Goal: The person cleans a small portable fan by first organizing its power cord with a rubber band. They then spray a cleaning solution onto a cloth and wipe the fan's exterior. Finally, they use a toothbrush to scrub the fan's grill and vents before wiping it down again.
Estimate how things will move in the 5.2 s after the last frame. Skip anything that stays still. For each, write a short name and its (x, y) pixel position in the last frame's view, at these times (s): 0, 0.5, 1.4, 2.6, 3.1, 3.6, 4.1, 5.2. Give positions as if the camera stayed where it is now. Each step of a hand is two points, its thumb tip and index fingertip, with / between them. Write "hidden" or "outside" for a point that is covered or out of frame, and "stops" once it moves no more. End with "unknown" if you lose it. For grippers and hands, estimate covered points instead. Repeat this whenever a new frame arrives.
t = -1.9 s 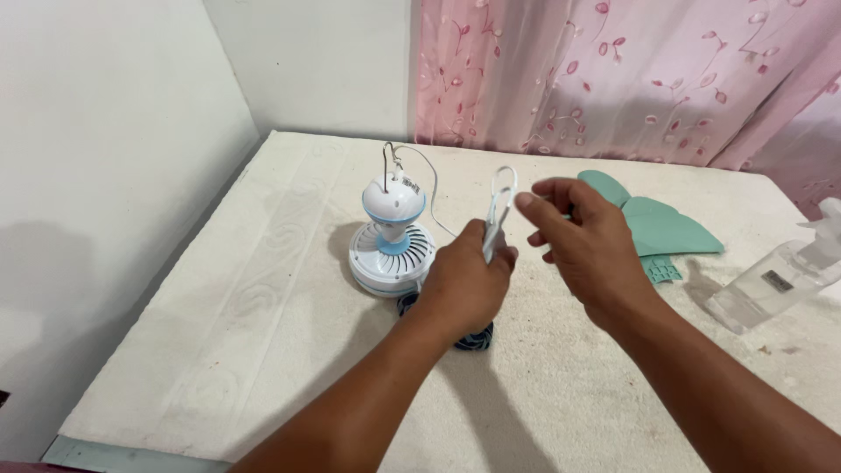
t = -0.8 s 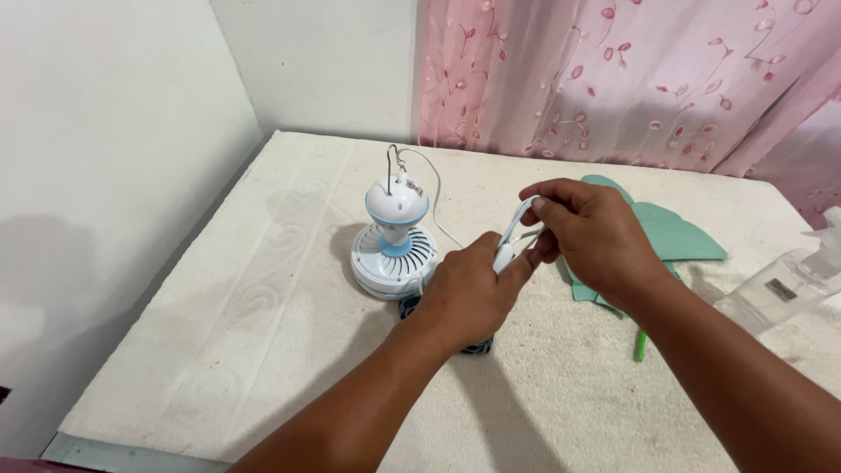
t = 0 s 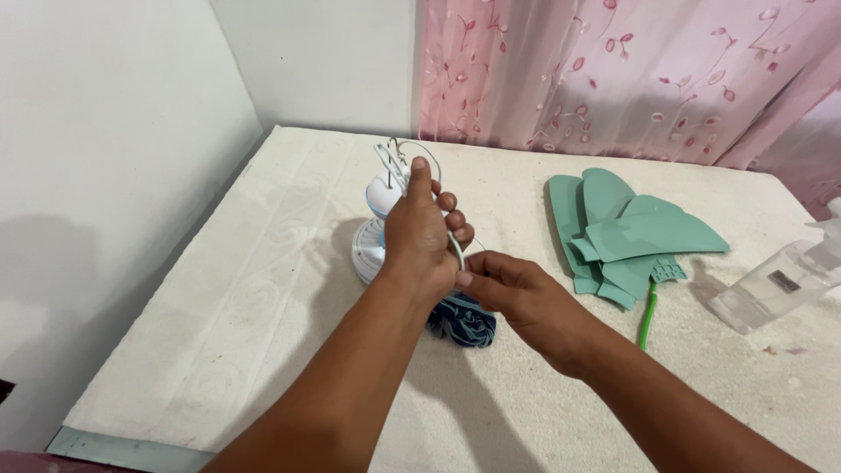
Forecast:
white power cord: (401, 181) (431, 186) (504, 242) (526, 249) (535, 278) (531, 278) (432, 208) (447, 212)
left hand: (418, 162)/(435, 189) (457, 190)/(456, 221) (533, 271)/(515, 265) (525, 275)/(522, 286) (546, 293)/(522, 286) (547, 289)/(516, 295) (464, 215)/(470, 240) (470, 225)/(470, 243)
right hand: (462, 278)/(450, 288) (536, 252)/(538, 262) (556, 193)/(511, 205) (565, 179)/(540, 201) (576, 174)/(555, 220) (580, 153)/(557, 198) (495, 224)/(494, 233) (473, 246)/(459, 248)

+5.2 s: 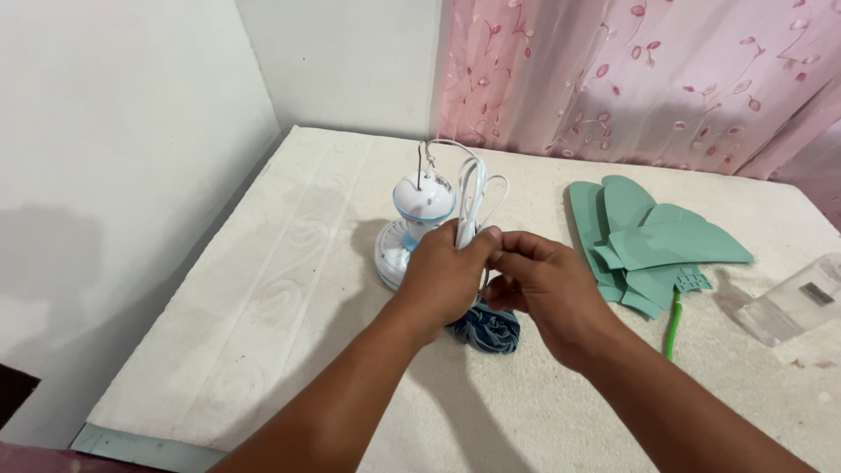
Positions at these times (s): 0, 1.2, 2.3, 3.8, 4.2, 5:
white power cord: (469, 217) (515, 172) (525, 166) (516, 170) (518, 176) (492, 127)
left hand: (494, 231)/(492, 248) (492, 188)/(506, 144) (506, 188)/(505, 175) (513, 179)/(492, 184) (513, 188)/(494, 195) (495, 143)/(496, 156)
right hand: (496, 252)/(480, 254) (547, 154)/(521, 167) (535, 183)/(527, 175) (526, 119)/(527, 155) (526, 125)/(527, 159) (533, 108)/(551, 162)

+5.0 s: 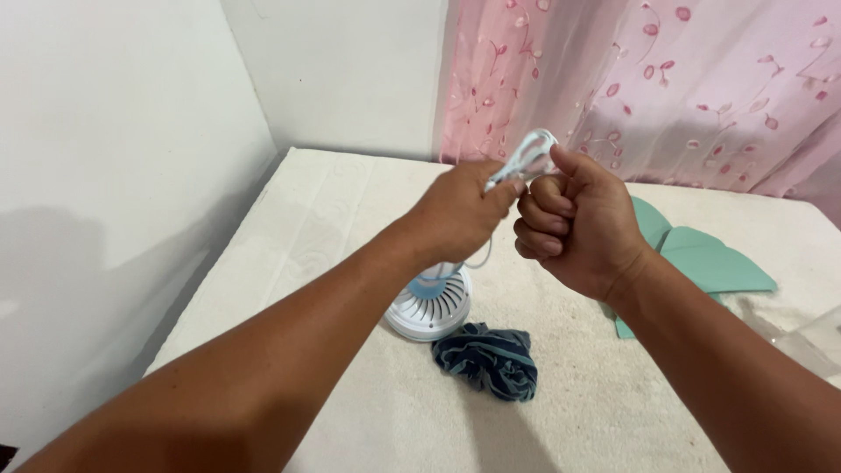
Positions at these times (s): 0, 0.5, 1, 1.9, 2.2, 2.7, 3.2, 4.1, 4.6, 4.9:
white power cord: (513, 167) (511, 172) (493, 164) (512, 201) (526, 187) (509, 160) (490, 151) (520, 203) (523, 235) (512, 213)
black rubber band: hidden hidden (510, 206) (526, 181) (516, 208) (501, 203) (499, 217) (533, 235) (527, 248) (509, 211)
left hand: (516, 184)/(516, 197) (509, 193)/(508, 218) (492, 184)/(480, 198) (499, 219)/(484, 225) (505, 209)/(499, 215) (507, 176)/(504, 192) (495, 168)/(487, 191) (512, 222)/(496, 227) (499, 248)/(496, 248) (499, 240)/(497, 231)
right hand: (559, 148)/(581, 208) (543, 156)/(574, 211) (529, 194)/(518, 215) (532, 188)/(530, 179) (518, 189)/(509, 214) (508, 210)/(499, 226) (535, 226)/(523, 245) (565, 182)/(566, 199) (535, 212)/(538, 218) (519, 212)/(520, 210)

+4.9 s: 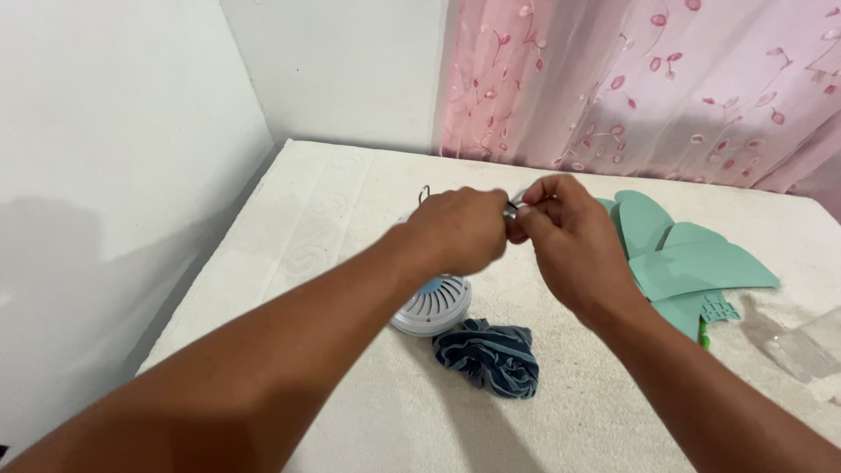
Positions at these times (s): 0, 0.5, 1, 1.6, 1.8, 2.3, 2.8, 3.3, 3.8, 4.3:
white power cord: (514, 209) (528, 193) (506, 170) (483, 159) (497, 170) (521, 222) (516, 242) (505, 225) (485, 217) (490, 228)
black rubber band: (511, 208) (503, 215) (495, 222) (491, 224) (512, 227) (524, 252) (513, 259) (500, 226) (481, 216) (492, 228)
left hand: (500, 237)/(499, 227) (521, 200)/(505, 225) (509, 192)/(502, 208) (493, 177)/(488, 196) (511, 189)/(507, 198) (513, 238)/(511, 232) (483, 252)/(505, 244) (472, 252)/(495, 218) (462, 231)/(465, 224) (473, 241)/(484, 193)
right hand: (522, 209)/(522, 206) (510, 232)/(500, 240) (507, 238)/(490, 239) (527, 226)/(525, 240) (545, 208)/(547, 225) (553, 212)/(561, 226) (520, 226)/(522, 238) (522, 217)/(521, 209) (503, 233)/(504, 213) (502, 243)/(506, 231)

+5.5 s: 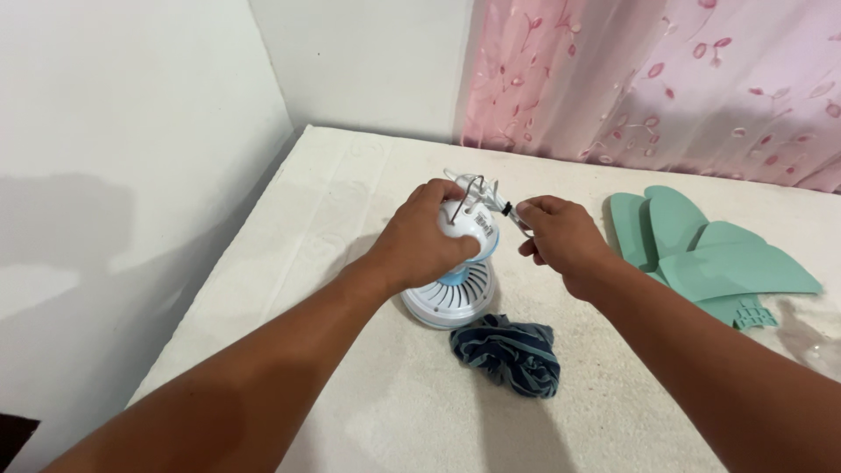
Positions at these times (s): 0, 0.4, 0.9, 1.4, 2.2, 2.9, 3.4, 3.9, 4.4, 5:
white and blue fan body: (456, 265) (463, 262) (482, 264) (515, 270) stops
white power cord: (501, 205) (491, 203) (509, 200) (535, 209) (564, 211) stops
black rubber band: (507, 209) (501, 210) (513, 204) (535, 209) (564, 212) stops
dark blue striped cloth: (507, 353) (507, 353) (507, 353) (507, 353) (507, 353) (532, 369) (585, 317) (731, 333) outside outside
clear spray bottle: (828, 357) (828, 357) (828, 357) (828, 357) (828, 357) (828, 357) (828, 357) (828, 357) (828, 357) outside
left hand: (474, 245)/(458, 195) (497, 256)/(435, 194) (516, 236)/(447, 196) (555, 250)/(479, 203) (489, 349)/(456, 273) (521, 344)/(517, 360) (548, 259)/(548, 312) (645, 289)/(646, 324) (823, 284)/(792, 286) outside
right hand: (521, 210)/(515, 217) (502, 220)/(503, 219) (517, 212)/(510, 232) (555, 227)/(547, 240) (549, 332)/(567, 308) (552, 337)/(541, 334) (609, 292)/(595, 326) (689, 311)/(665, 296) outside outside

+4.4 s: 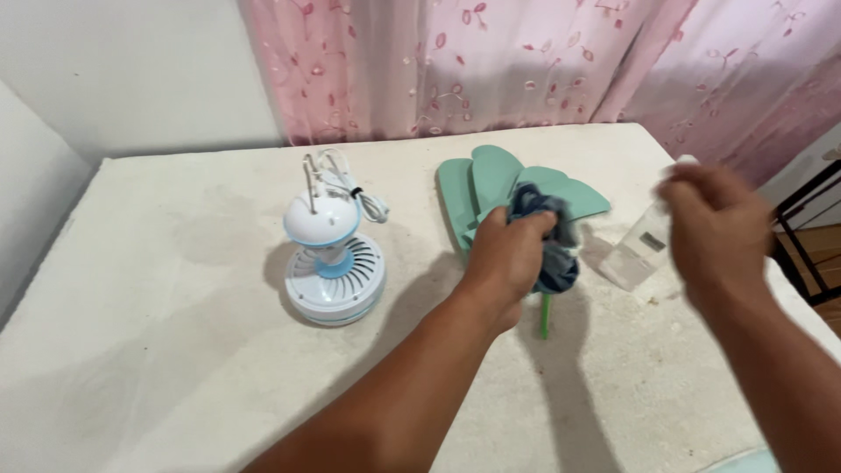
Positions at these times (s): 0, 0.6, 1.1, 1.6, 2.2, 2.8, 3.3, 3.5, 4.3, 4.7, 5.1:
dark blue striped cloth: (549, 236) (609, 210) (469, 191) (367, 251) (348, 277) (413, 242) (436, 231) (459, 227) (445, 208) (427, 257) (423, 274)
clear spray bottle: (648, 243) (654, 234) (513, 304) (429, 355) (430, 356) (485, 344) (507, 341) (501, 332) (485, 290) (472, 297) (472, 297)
green toothbrush: (544, 315) (544, 315) (544, 315) (544, 315) (544, 315) (544, 315) (544, 315) (544, 315) (544, 315) (544, 315) (554, 282)
left hand: (549, 208)/(543, 214) (615, 206)/(607, 216) (489, 174)/(480, 190) (357, 227)/(373, 226) (325, 221)/(355, 230) (379, 179)/(408, 189) (410, 169)/(430, 184) (455, 179)/(468, 204) (470, 183)/(455, 211) (438, 192)/(429, 226) (429, 203)/(423, 230)
right hand: (668, 199)/(667, 183) (661, 199)/(698, 168) (510, 255)/(510, 211) (407, 317)/(412, 275) (392, 322)/(384, 264) (461, 304)/(441, 249) (478, 303)/(461, 250) (480, 298)/(466, 245) (505, 294)/(496, 232) (534, 281)/(537, 263) (538, 314)/(546, 312)

